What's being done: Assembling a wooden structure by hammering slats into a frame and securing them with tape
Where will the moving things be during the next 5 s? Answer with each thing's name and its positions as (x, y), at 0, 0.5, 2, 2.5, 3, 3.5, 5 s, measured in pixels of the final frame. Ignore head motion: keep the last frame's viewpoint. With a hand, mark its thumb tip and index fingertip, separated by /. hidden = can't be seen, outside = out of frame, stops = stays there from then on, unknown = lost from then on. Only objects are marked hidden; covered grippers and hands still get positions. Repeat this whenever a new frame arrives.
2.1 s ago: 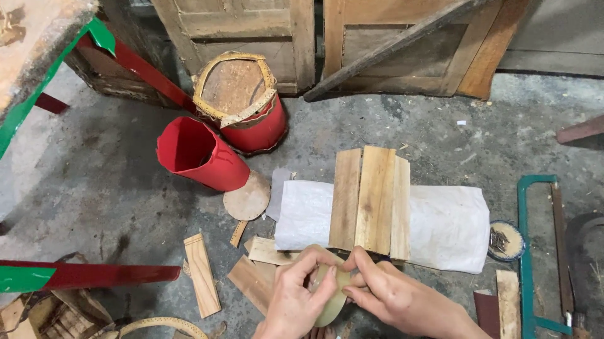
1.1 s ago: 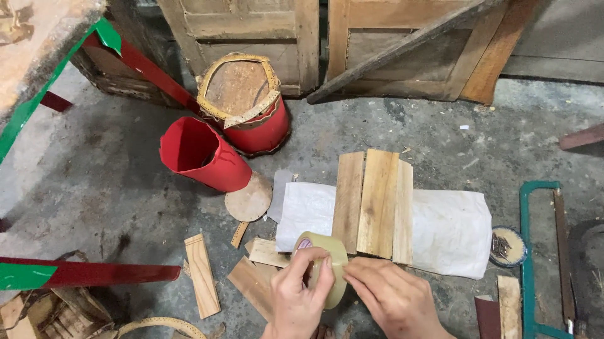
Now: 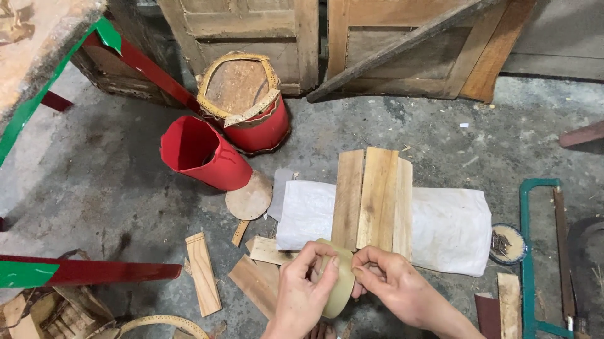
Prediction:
roll of clear packing tape: (333, 279) (334, 280) (338, 288) (337, 288) (336, 292) (336, 292) (329, 303)
left hand: (335, 266)/(334, 262) (335, 263)/(336, 261) (339, 265)/(341, 264) (337, 266)/(339, 263) (339, 274)/(339, 264) (339, 293)/(336, 257) (328, 307)/(334, 280)
right hand: (358, 273)/(350, 275) (357, 281)/(354, 266) (363, 271)/(359, 276) (362, 276)/(362, 265) (356, 283)/(355, 282) (366, 273)/(365, 279) (379, 285)/(384, 285)

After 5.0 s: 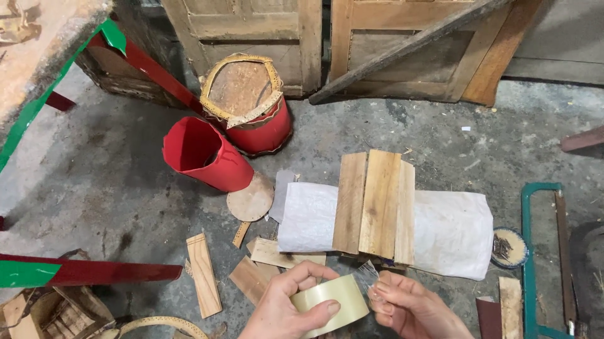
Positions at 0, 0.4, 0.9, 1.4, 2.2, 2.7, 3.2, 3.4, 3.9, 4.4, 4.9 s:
roll of clear packing tape: (330, 304) (315, 311) (311, 313) (309, 301) outside outside (315, 281) (336, 228) (356, 200) (351, 197) (350, 200)
left hand: (329, 309)/(335, 281) (297, 319)/(312, 283) (296, 319)/(293, 314) (292, 321)/(284, 297) (312, 261)/(334, 248) (340, 295)/(371, 299) (321, 276)/(343, 230) (357, 226)/(360, 202) (383, 207)/(369, 188) (381, 198)/(365, 179) (383, 201)/(369, 182)
right hand: (379, 287)/(385, 288) (407, 282)/(407, 285) (419, 288)/(413, 291) (462, 300)/(468, 307) outside outside (542, 314)/(550, 321) (501, 270)/(503, 273) (440, 229)/(435, 228) (437, 223)/(433, 223) (431, 219)/(430, 217)

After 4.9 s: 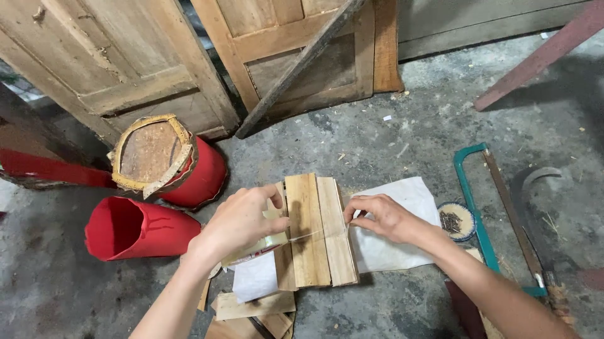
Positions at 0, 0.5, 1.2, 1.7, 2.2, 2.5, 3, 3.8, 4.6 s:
roll of clear packing tape: (260, 235) (265, 239) (271, 236) (271, 236) (273, 235) (274, 235) (276, 235) (267, 235) (265, 235)
left hand: (288, 227)/(278, 211) (293, 230)/(280, 216) (297, 225)/(281, 215) (295, 226)/(281, 215) (295, 226)/(280, 216) (295, 227)/(281, 217) (292, 226)/(281, 218) (270, 237)/(276, 214) (268, 243)/(274, 214)
right hand: (351, 224)/(349, 223) (350, 225)/(347, 223) (349, 225)/(346, 222) (347, 223)/(339, 213) (351, 224)/(356, 210) (362, 215)/(362, 201) (330, 257)/(347, 220) (330, 252)/(353, 219) (289, 264)/(315, 216)

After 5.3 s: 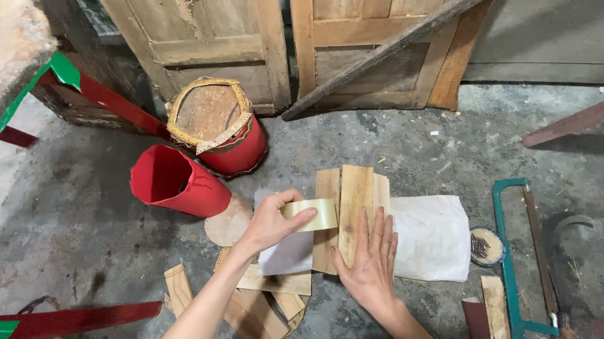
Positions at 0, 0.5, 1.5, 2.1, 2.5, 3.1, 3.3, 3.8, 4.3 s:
roll of clear packing tape: (311, 216) (312, 218) (314, 218) (310, 216) (309, 217) (307, 217) (307, 219) (272, 222) (273, 219)
left hand: (312, 214)/(302, 216) (318, 218)/(305, 218) (324, 218)/(302, 218) (320, 216)/(304, 219) (319, 216)/(297, 218) (316, 217)/(303, 214) (317, 219)/(298, 218) (284, 225)/(274, 214) (286, 214)/(271, 210)

